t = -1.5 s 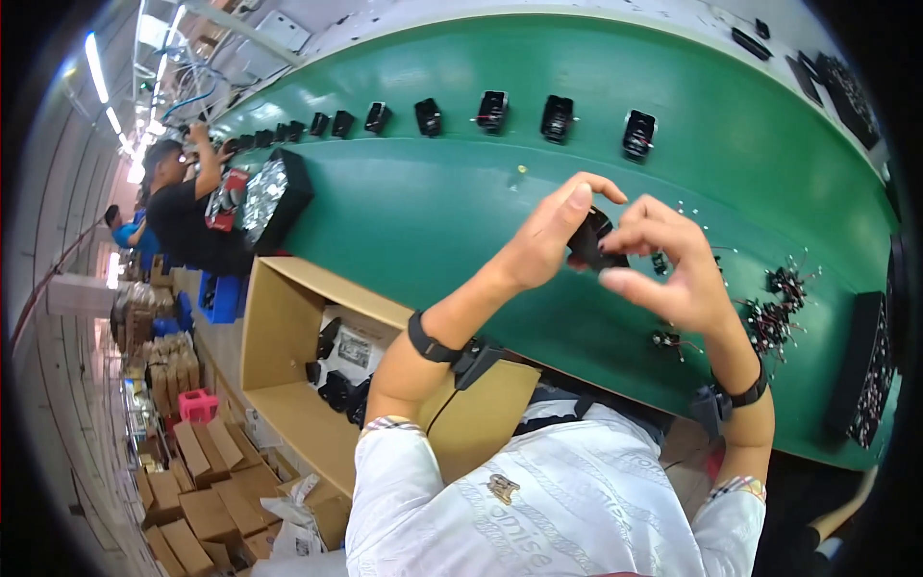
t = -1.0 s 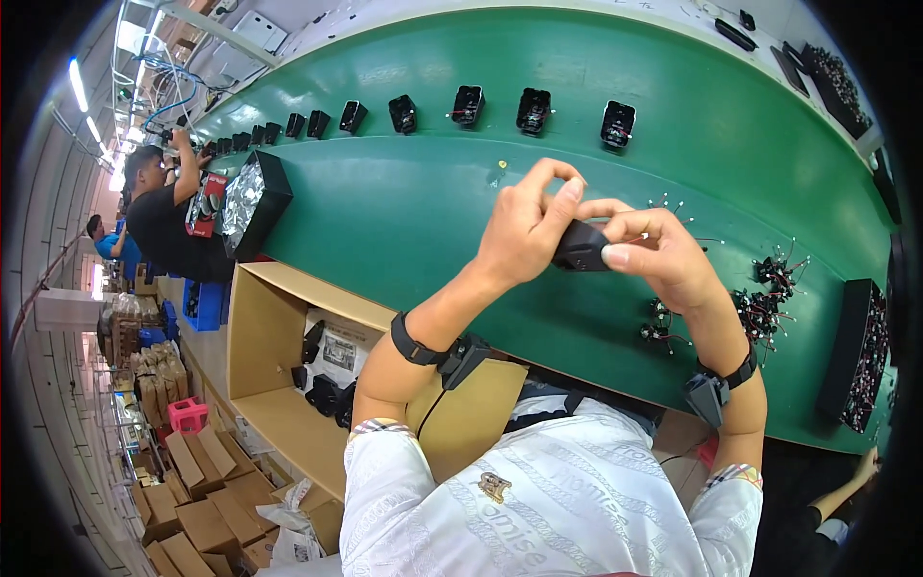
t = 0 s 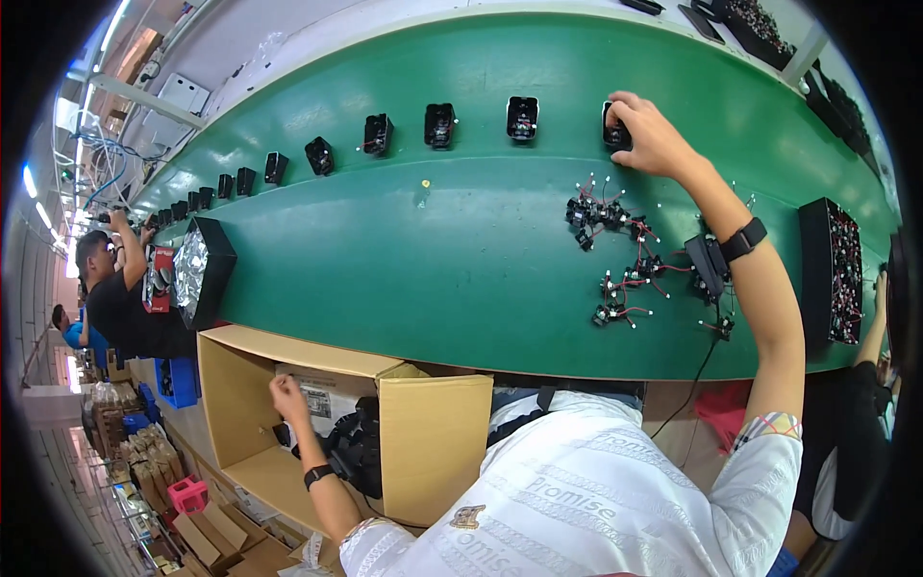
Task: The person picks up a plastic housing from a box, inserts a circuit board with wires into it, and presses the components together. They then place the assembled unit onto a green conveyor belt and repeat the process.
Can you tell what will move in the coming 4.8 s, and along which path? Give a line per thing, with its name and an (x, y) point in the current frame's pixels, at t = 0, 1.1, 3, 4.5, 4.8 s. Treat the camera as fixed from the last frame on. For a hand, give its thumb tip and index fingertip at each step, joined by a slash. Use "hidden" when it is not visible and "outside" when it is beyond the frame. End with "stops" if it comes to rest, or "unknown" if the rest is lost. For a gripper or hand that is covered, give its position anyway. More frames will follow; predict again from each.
black plastic housing: (617, 127) (601, 137) stops
black plastic housing: hidden hidden (540, 258) (535, 229) (535, 236)
small circuit board with wires: hidden hidden (568, 230) (547, 246) (537, 256)
left hand: (286, 376)/(285, 376) (320, 369)/(325, 372) (549, 215)/(573, 217) (521, 198)/(541, 189) (522, 212)/(525, 187)
right hand: (621, 150)/(616, 123) (631, 191)/(629, 172) (579, 236)/(574, 214) (555, 248)/(561, 236) (545, 252)/(554, 244)

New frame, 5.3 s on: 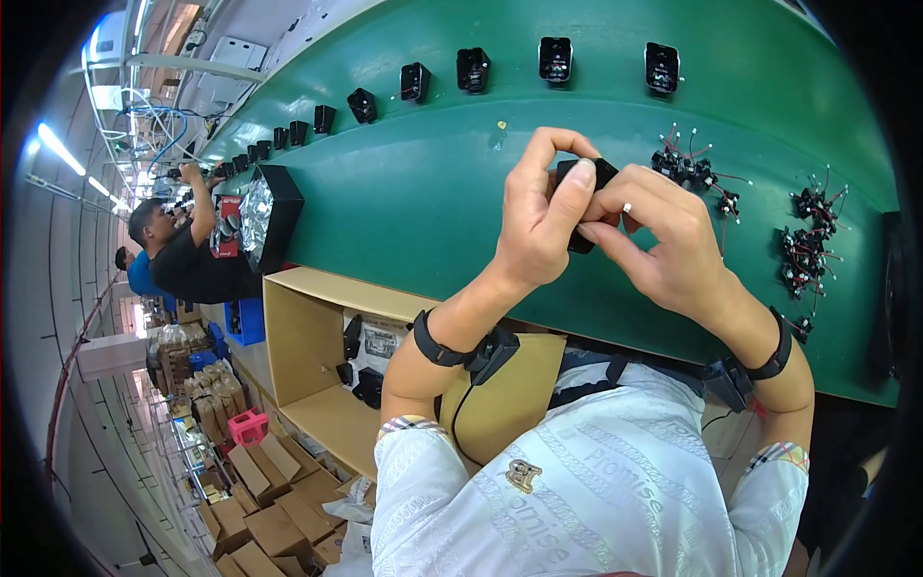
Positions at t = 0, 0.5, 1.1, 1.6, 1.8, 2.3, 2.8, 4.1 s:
left hand: (582, 167)/(590, 158) (576, 160)/(595, 154) (574, 155)/(595, 147) (575, 153)/(599, 149) (577, 154)/(602, 154) (583, 149)/(600, 149) (581, 150)/(600, 152) (576, 146)/(589, 120)
right hand: (594, 226)/(598, 214) (603, 230)/(609, 223) (605, 222)/(614, 214) (603, 217)/(613, 212) (600, 219)/(611, 210) (608, 219)/(614, 212) (601, 224)/(603, 209) (626, 230)/(605, 198)

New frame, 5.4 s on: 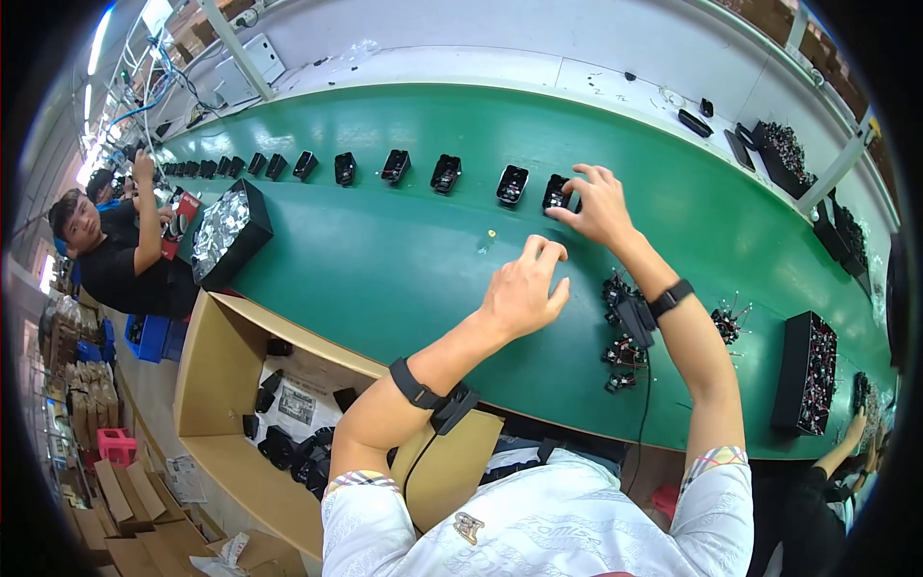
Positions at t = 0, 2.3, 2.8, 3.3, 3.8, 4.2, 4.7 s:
black plastic housing: (558, 195) (504, 171) stops
black plastic housing: hidden hidden hidden (404, 233) (521, 253) (513, 251) (487, 226)
left hand: (565, 282)/(561, 258) (296, 248)/(280, 232) (384, 243)/(365, 215) (415, 245)/(395, 225) (520, 275)/(519, 227) (508, 270)/(515, 230) (482, 258)/(490, 220)
right hand: (563, 212)/(574, 195) (602, 300)/(616, 277) (587, 297)/(594, 284) (595, 282)/(597, 276) (569, 282)/(565, 269) (541, 334)/(543, 308) (505, 302)/(505, 291)

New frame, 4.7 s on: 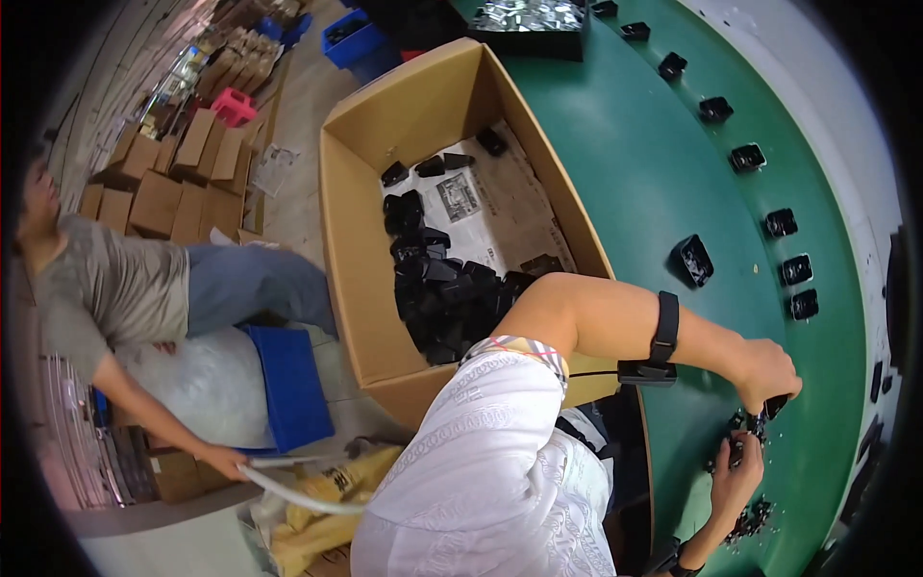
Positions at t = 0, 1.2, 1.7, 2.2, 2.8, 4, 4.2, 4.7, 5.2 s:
black plastic housing: (777, 402) (756, 443) (751, 486) (754, 500) (738, 520) (757, 499) (756, 503) (747, 514) (743, 519)
small circuit board with wires: hidden hidden hidden hidden (739, 542) (753, 515) (754, 519) (740, 523) (737, 523)
left hand: (756, 411)/(781, 399) (734, 468)/(744, 450) (737, 506)/(742, 492) (744, 516)/(745, 507) (729, 534)/(729, 527) (736, 514)/(781, 488) (733, 522)/(777, 491) (723, 523)/(776, 505) (720, 521)/(775, 517)
right hand: (730, 445)/(737, 440) (750, 477)/(758, 471) (754, 507)/(756, 504) (744, 531)/(756, 526) (735, 547)/(741, 545) (752, 521)/(755, 522) (750, 522)/(754, 527) (737, 527)/(745, 532) (733, 529)/(741, 532)

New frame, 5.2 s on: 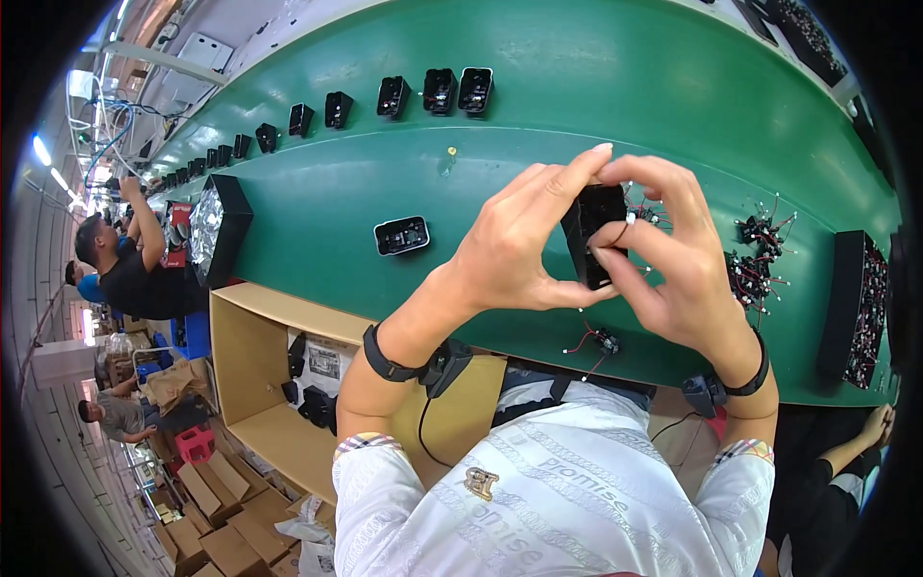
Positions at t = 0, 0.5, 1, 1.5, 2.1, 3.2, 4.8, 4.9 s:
black plastic housing: (594, 234) (584, 238) (619, 218) (608, 111) hidden (643, 97) (542, 191) (621, 132)
left hand: (601, 275)/(613, 151) (620, 278)/(596, 143) (641, 276)/(585, 182) (596, 181)/(561, 112) outside (272, 571)/outside (296, 465)/(309, 450) (339, 445)/(359, 426)
right hand: (617, 257)/(619, 244) (616, 286)/(596, 243) (677, 200)/(635, 181) (641, 128)/(638, 116) (699, 114)/(686, 92) (681, 120)/(670, 106) (558, 178)/(560, 148) (643, 135)/(653, 124)

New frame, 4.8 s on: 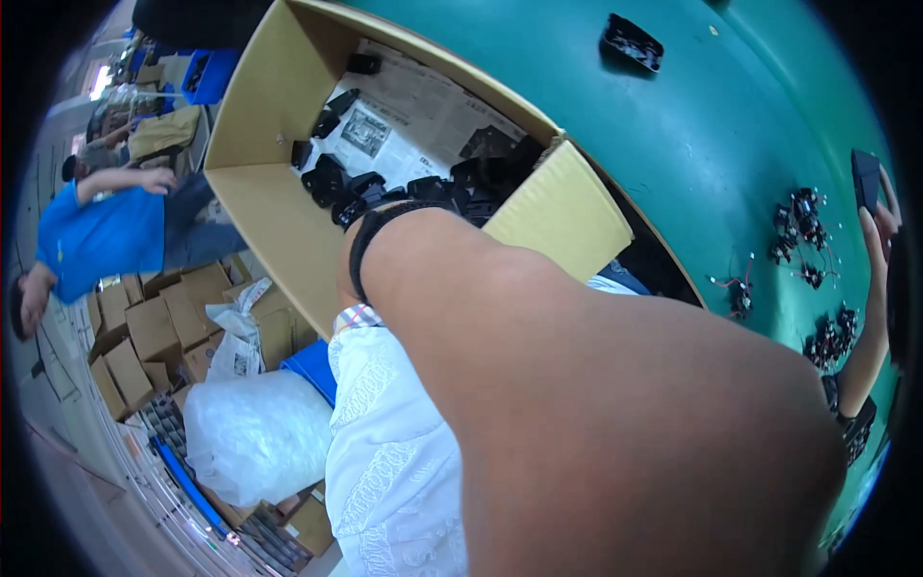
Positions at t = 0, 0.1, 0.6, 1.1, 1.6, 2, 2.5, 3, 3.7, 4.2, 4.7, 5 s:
black plastic housing: (865, 180) (867, 187) (866, 192) (828, 91) (762, 33) (738, 11) stops
black plastic housing: hidden hidden hidden hidden hidden hidden (302, 121) (802, 220) (834, 219) (821, 203) (820, 187) (827, 172)
small circuit board with wires: (738, 296) (738, 296) (738, 296) (738, 296) (738, 296) (738, 296) (740, 295) (825, 297) (845, 251) (834, 221) (818, 189) (812, 177)
left hand: (820, 274)/(821, 247) (841, 279)/(838, 261) (672, 245)/(707, 227) (358, 94)/(349, 102) (433, 220)/(416, 170) (428, 202)/(426, 177) (300, 94)/(320, 89) (826, 223)/(819, 197) (855, 200)/(849, 203) (851, 167)/(842, 209) (844, 140)/(840, 185) (846, 132)/(842, 157)
right hand: (853, 174)/(856, 157) (865, 200)/(868, 200) (867, 224)/(870, 206) (815, 95)/(831, 98) (759, 46)/(783, 43) (836, 291)/(845, 276) (733, 312)/(750, 290) (815, 309)/(819, 310) (836, 259)/(848, 256) (828, 234)/(847, 233) (814, 204)/(834, 200) (815, 215)/(827, 198)

